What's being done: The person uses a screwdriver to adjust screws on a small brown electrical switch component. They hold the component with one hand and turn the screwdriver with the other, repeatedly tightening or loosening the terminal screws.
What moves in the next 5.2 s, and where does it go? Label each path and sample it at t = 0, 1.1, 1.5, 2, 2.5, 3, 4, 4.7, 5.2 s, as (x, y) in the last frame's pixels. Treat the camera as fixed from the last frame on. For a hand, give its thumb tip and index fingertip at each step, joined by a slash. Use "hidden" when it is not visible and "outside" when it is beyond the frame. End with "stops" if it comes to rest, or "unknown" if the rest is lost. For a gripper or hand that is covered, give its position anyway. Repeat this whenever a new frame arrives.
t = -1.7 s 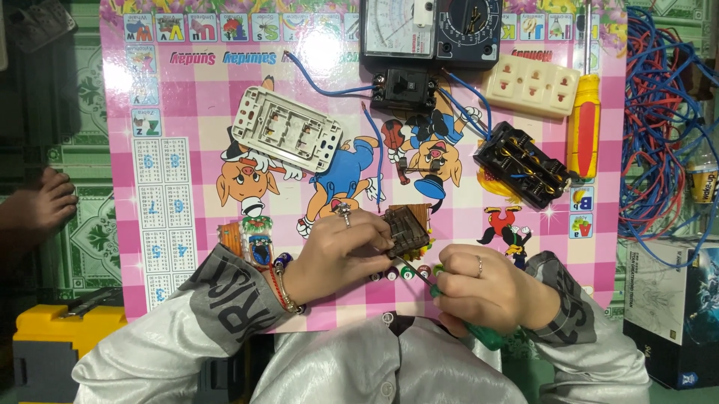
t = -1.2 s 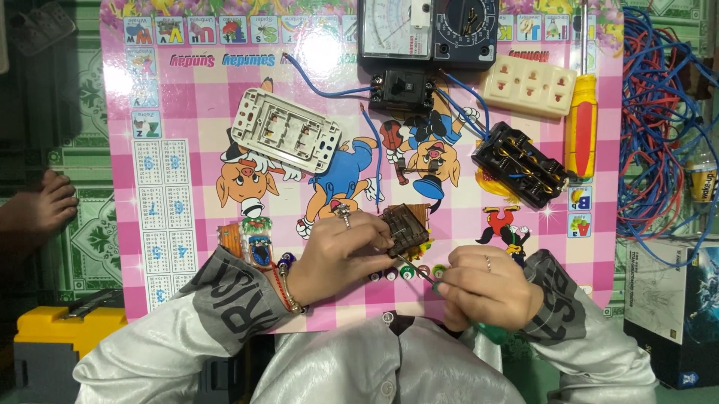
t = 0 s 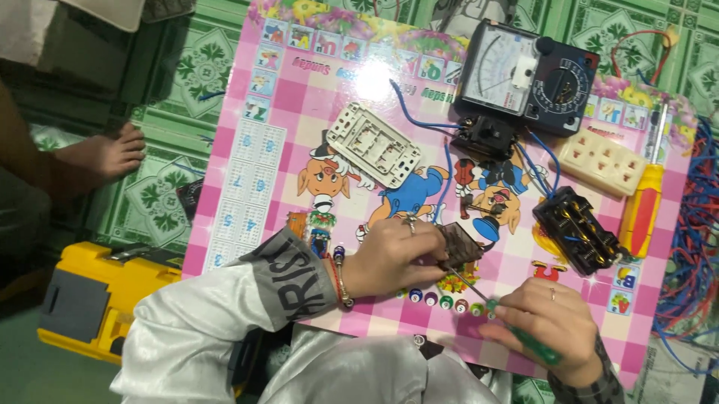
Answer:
green-handled screwdriver: (500, 312) (493, 305) (495, 307) (491, 307) (482, 309) (492, 300) (519, 285) (511, 288) (509, 288)
left hand: (441, 271)/(436, 257) (436, 267)/(430, 248) (433, 267)/(429, 252) (434, 266)/(429, 252) (437, 263)/(432, 246) (436, 261)/(435, 247) (448, 255)/(431, 245) stops
right hand: (476, 329)/(499, 314) (480, 312)/(492, 301) (481, 312)/(494, 303) (475, 314)/(489, 303) (465, 314)/(479, 304) (464, 313)/(485, 304) (518, 291)/(520, 278) (506, 290)/(510, 290) (506, 289)/(509, 289)

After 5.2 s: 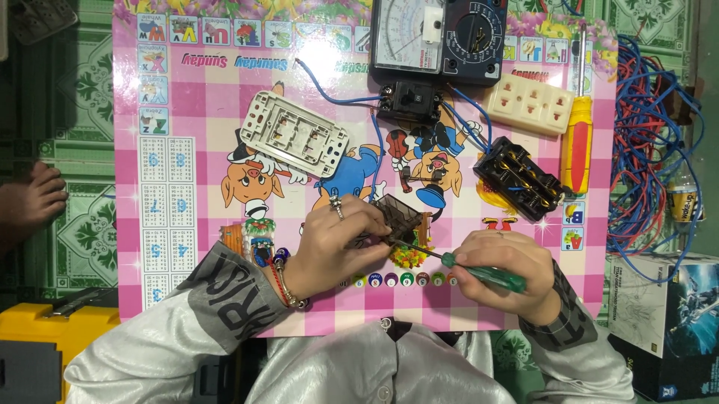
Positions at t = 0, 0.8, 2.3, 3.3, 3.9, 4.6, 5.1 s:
small brown electrical switch component: (392, 217) (382, 203) (374, 195) (372, 193) stops
green-handled screwdriver: (457, 261) (452, 244) (446, 235) (444, 232) (439, 230) (438, 218) (437, 232)
left hand: (399, 243)/(380, 237) (391, 225)/(377, 225) (377, 212)/(366, 215) (373, 210)/(365, 212) (373, 210)/(365, 212) stops
right hand: (454, 264)/(458, 262) (449, 244)/(452, 239) (446, 237)/(450, 225) (448, 239)/(455, 220) (454, 243)/(464, 229) (462, 233)/(475, 213) (454, 252)/(466, 230)

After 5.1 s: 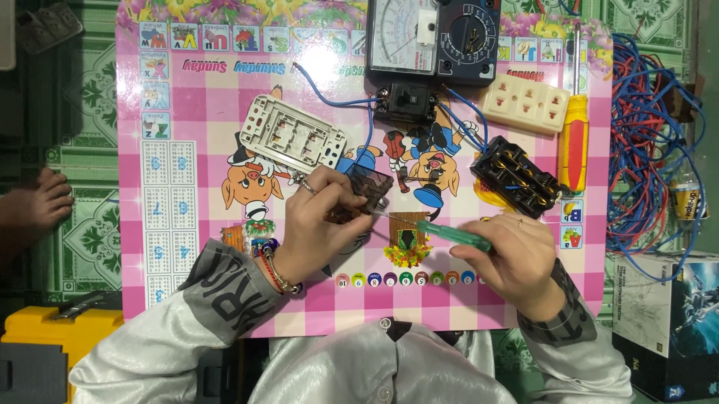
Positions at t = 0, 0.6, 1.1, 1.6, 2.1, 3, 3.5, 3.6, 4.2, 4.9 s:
small brown electrical switch component: (365, 190) (380, 202) (382, 200) (377, 199) (374, 196) (381, 205) (379, 204) (379, 204) (373, 192) (374, 193)
green-handled screwdriver: (433, 228) (447, 241) (445, 233) (439, 249) (439, 240) (441, 251) (436, 261) (435, 263) (423, 251) (452, 252)
left hand: (366, 204)/(358, 206) (373, 215)/(371, 204) (377, 213)/(373, 210) (371, 214)/(368, 212) (371, 213)/(363, 211) (371, 218)/(373, 215) (370, 217)/(372, 212) (371, 218)/(372, 213) (365, 205)/(363, 202) (366, 208)/(363, 198)
right hand: (448, 247)/(461, 226) (477, 258)/(479, 243) (475, 242)/(474, 229) (445, 261)/(460, 247) (446, 256)/(450, 229) (454, 266)/(455, 253) (443, 275)/(443, 268) (437, 279)/(439, 275) (432, 263)/(431, 260) (461, 266)/(464, 251)

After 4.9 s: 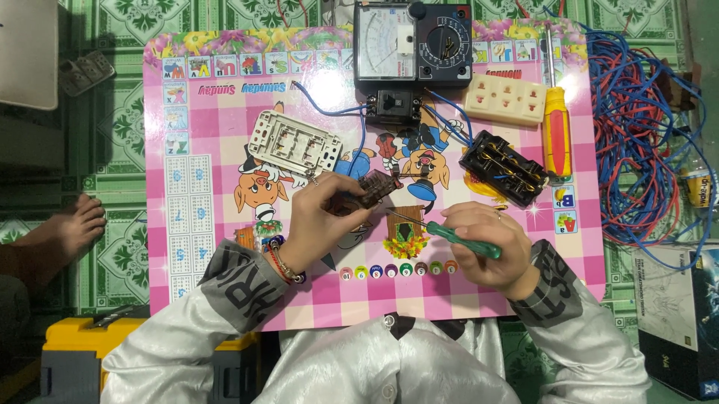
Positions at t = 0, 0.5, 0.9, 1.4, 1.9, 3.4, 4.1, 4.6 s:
green-handled screwdriver: (443, 231) (421, 234) (417, 237) (415, 237) (413, 236) (401, 243) (405, 238) (409, 235)
right hand: (451, 243)/(453, 230) (424, 248)/(426, 237) (421, 254)/(421, 242) (419, 249)/(417, 243) (412, 249)/(426, 236) (401, 256)/(401, 256) (400, 253)/(411, 248) (406, 246)/(417, 243)

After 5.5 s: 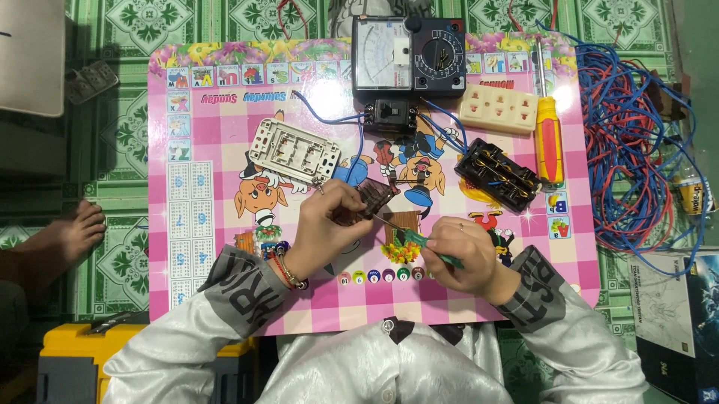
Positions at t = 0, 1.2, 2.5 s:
green-handled screwdriver: (418, 239) (437, 232) (406, 248)
right hand: (423, 247)/(427, 244) (435, 236)/(450, 235) (410, 254)/(418, 266)

